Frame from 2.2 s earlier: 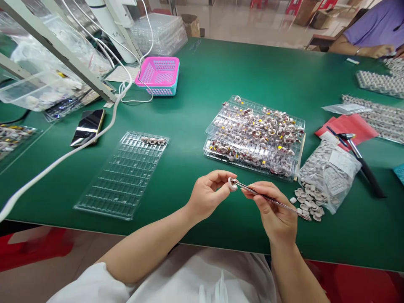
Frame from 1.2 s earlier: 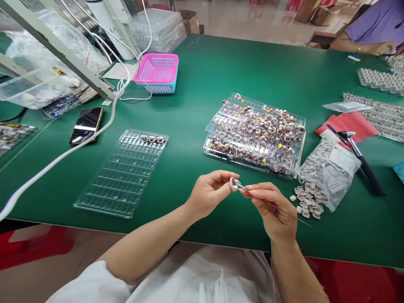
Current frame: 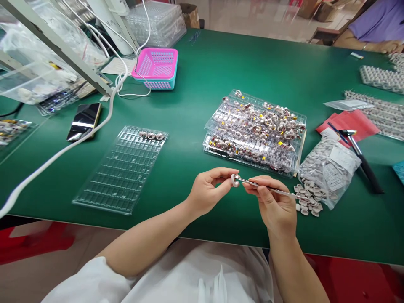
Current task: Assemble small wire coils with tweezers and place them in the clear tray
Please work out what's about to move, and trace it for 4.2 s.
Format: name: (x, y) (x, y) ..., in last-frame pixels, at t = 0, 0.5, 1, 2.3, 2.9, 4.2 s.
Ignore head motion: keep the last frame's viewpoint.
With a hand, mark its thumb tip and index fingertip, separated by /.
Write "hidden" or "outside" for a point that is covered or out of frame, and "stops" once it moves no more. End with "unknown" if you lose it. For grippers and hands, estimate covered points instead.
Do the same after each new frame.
metal tweezers: (270, 189) (269, 190) (270, 196) (271, 187) (276, 187) (259, 192)
white curved component with wire coil: (235, 180) (235, 181) (234, 180) (235, 185) (236, 187) (243, 188)
left hand: (235, 180)/(238, 174) (235, 181)/(238, 174) (235, 181)/(238, 175) (236, 184)/(240, 185) (238, 187)/(240, 188) (246, 191)/(248, 182)
right hand: (261, 187)/(257, 183) (260, 188)/(256, 183) (257, 195)/(254, 189) (262, 185)/(258, 185) (272, 184)/(265, 183) (246, 190)/(245, 189)

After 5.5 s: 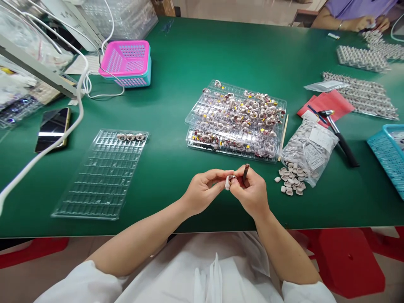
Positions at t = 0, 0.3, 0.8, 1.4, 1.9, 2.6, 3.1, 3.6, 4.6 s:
metal tweezers: (245, 176) (244, 173) (239, 172) (240, 172) (241, 170) (241, 173) (243, 173) (245, 179) (240, 195)
white curved component with wire coil: (229, 182) (222, 173) (222, 171) (223, 172) (226, 172) (227, 175) (229, 177) (224, 177) (222, 178)
left hand: (230, 184)/(233, 175) (224, 171)/(227, 167) (224, 169)/(225, 166) (224, 171)/(225, 166) (226, 174)/(225, 168) (226, 178)/(227, 171) (227, 180)/(229, 173) (224, 177)/(227, 172) (223, 178)/(226, 171)
right hand: (232, 181)/(231, 181) (232, 179)/(228, 174) (224, 178)/(223, 176) (228, 176)/(227, 178) (229, 174)/(230, 177) (231, 177)/(231, 179) (231, 177)/(232, 179) (229, 181)/(229, 172) (231, 183)/(224, 179)

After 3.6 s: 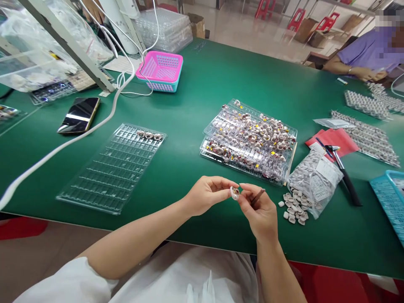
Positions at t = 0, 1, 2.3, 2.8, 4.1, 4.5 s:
metal tweezers: (255, 199) (250, 214) (252, 197) (252, 201) (242, 214) (245, 203)
left hand: (236, 193)/(239, 188) (236, 193)/(238, 187) (235, 195)/(238, 186) (239, 195)/(239, 189) (232, 187)/(232, 182) (233, 186)/(233, 181)
right hand: (239, 197)/(239, 188) (240, 200)/(237, 195) (240, 197)/(237, 196) (240, 196)/(237, 194) (238, 201)/(236, 191) (249, 203)/(242, 193)

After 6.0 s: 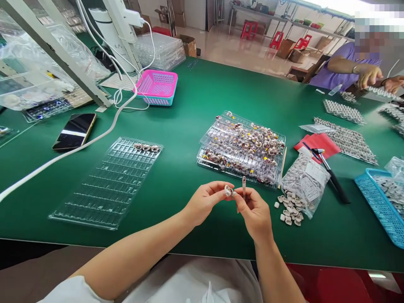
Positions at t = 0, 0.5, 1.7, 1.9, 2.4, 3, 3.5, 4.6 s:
metal tweezers: (244, 190) (245, 194) (247, 199) (244, 199) (245, 197) (246, 201) (247, 197) (245, 197)
white curved component with wire coil: (228, 191) (230, 196) (230, 194) (231, 195) (233, 199) (229, 194) (230, 198) (231, 198)
small white plastic cap: (234, 194) (234, 197) (235, 198) (233, 199) (234, 202) (233, 197) stops

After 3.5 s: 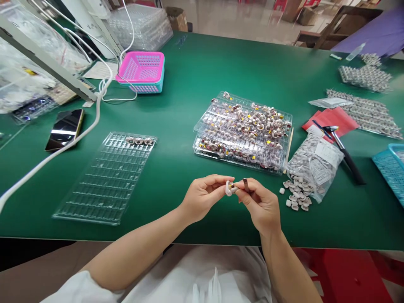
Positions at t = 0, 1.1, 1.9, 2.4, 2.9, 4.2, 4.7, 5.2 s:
metal tweezers: (247, 187) (246, 187) (245, 186) (245, 187) (247, 189) (240, 192) (239, 194) (249, 191)

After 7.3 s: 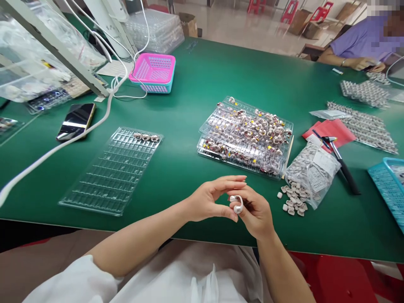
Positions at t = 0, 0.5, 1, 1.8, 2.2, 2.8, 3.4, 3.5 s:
metal tweezers: (250, 205) (260, 224) (246, 198) (243, 201) (233, 206) (233, 211) (236, 215) (235, 214)
white curved component with wire coil: (237, 204) (236, 209) (235, 192) (233, 194) (233, 194) (232, 194) (199, 179) (162, 147)
left hand: (237, 223)/(245, 187) (238, 222)/(248, 195) (236, 205)/(242, 183) (235, 191)/(231, 195) (235, 200)/(240, 184) (237, 200)/(240, 187) (196, 177)/(197, 176) (161, 150)/(161, 149)
right hand: (233, 205)/(229, 198) (235, 210)/(231, 204) (236, 195)/(234, 189) (235, 196)/(235, 184) (234, 197)/(233, 187) (234, 199)/(233, 189) (229, 207)/(230, 188) (229, 207)/(229, 190)

